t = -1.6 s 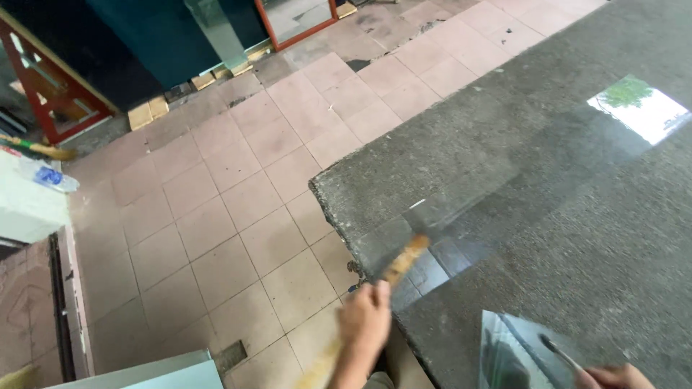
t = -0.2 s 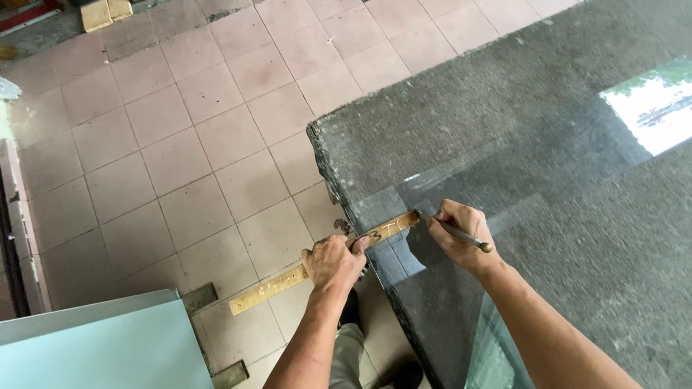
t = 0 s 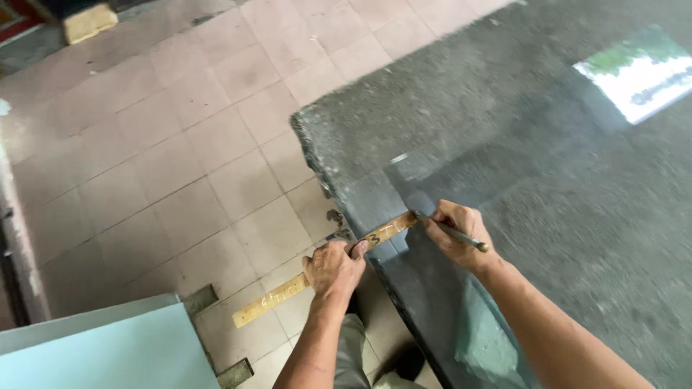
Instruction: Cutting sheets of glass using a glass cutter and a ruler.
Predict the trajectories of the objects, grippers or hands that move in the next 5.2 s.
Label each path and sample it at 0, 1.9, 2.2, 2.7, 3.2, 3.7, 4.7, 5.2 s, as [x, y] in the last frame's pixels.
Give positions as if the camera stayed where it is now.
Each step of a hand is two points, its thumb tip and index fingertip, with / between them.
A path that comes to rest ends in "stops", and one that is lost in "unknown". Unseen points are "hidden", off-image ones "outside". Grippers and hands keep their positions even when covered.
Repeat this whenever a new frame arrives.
wooden ruler: [328, 266] [332, 259] [310, 222] [311, 223] [312, 224] [336, 279] [334, 232] [343, 285]
pen-shaped glass cutter: [454, 231] [563, 320] [495, 244] [428, 182] [427, 184] [460, 244] [554, 318] [605, 359]
long clear glass strip: [524, 146] [524, 146] [524, 146] [524, 146] [524, 146] [524, 146] [497, 167] [474, 167]
left hand: [364, 244]/[351, 257] [379, 237]/[354, 243] [342, 198]/[328, 214] [347, 199]/[332, 218] [350, 201]/[334, 218] [372, 251]/[357, 271] [355, 210]/[348, 214] [366, 276]/[364, 275]
right hand: [427, 221]/[440, 226] [575, 308]/[581, 314] [466, 229]/[472, 235] [407, 176]/[417, 183] [408, 179]/[418, 181] [436, 234]/[449, 239] unknown

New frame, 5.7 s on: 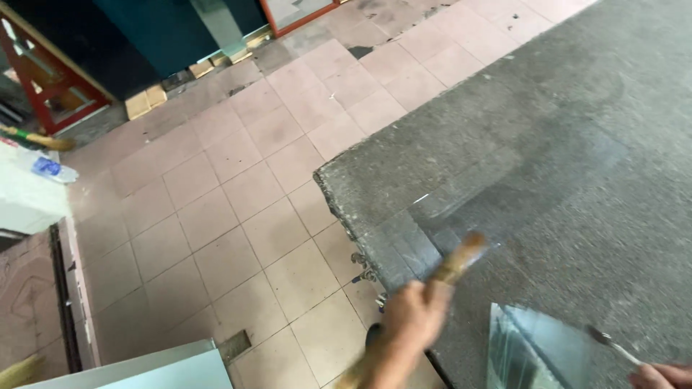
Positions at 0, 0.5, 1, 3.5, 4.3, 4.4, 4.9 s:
wooden ruler: [405, 318] [320, 273] [320, 272] [497, 363] [315, 269] stops
pen-shaped glass cutter: [636, 362] [454, 247] [424, 227] outside [434, 231] [424, 226] [422, 227]
left hand: [441, 289]/[428, 300] [353, 248]/[340, 261] [355, 248]/[339, 266] [538, 366]/[500, 335] [348, 245]/[337, 260] [349, 246]/[335, 259] [351, 247]/[340, 263]
right hand: [631, 348]/[635, 355] [430, 241]/[436, 243] [403, 224]/[413, 228] outside [413, 228]/[423, 231] [404, 222]/[417, 225] [405, 225]/[415, 227]

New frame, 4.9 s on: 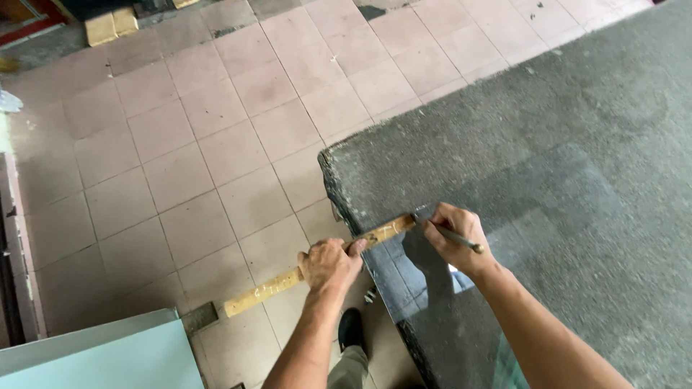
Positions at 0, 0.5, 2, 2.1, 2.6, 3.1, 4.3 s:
wooden ruler: [321, 265] [339, 316] [512, 376] [512, 375] [310, 282] [315, 261] [334, 313]
pen-shaped glass cutter: [449, 232] [479, 292] outside outside [558, 361] [452, 232] [472, 287]
left hand: [362, 242]/[346, 257] [381, 293]/[366, 306] [542, 376]/[528, 366] [547, 384]/[525, 369] [347, 251]/[330, 268] [358, 236]/[339, 252] [379, 289]/[360, 306]
right hand: [429, 226]/[440, 231] [454, 282]/[468, 289] outside/[656, 386] outside [529, 337]/[531, 339] [432, 227]/[436, 231] [449, 277]/[458, 279]

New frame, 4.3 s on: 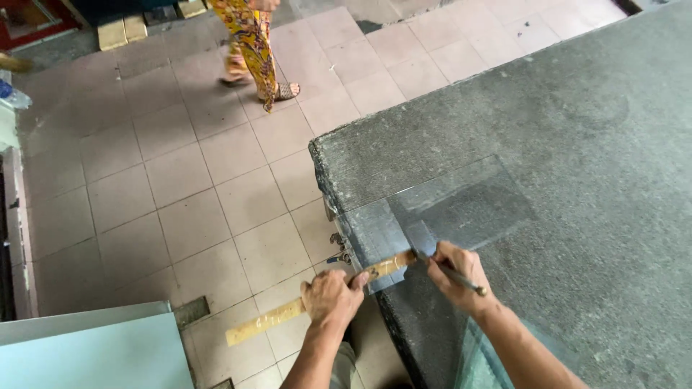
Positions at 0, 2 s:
wooden ruler: [322, 296] [320, 271]
left hand: [365, 274]/[347, 292] [328, 248]/[324, 262]
right hand: [431, 264]/[439, 266] [554, 313]/[563, 302]

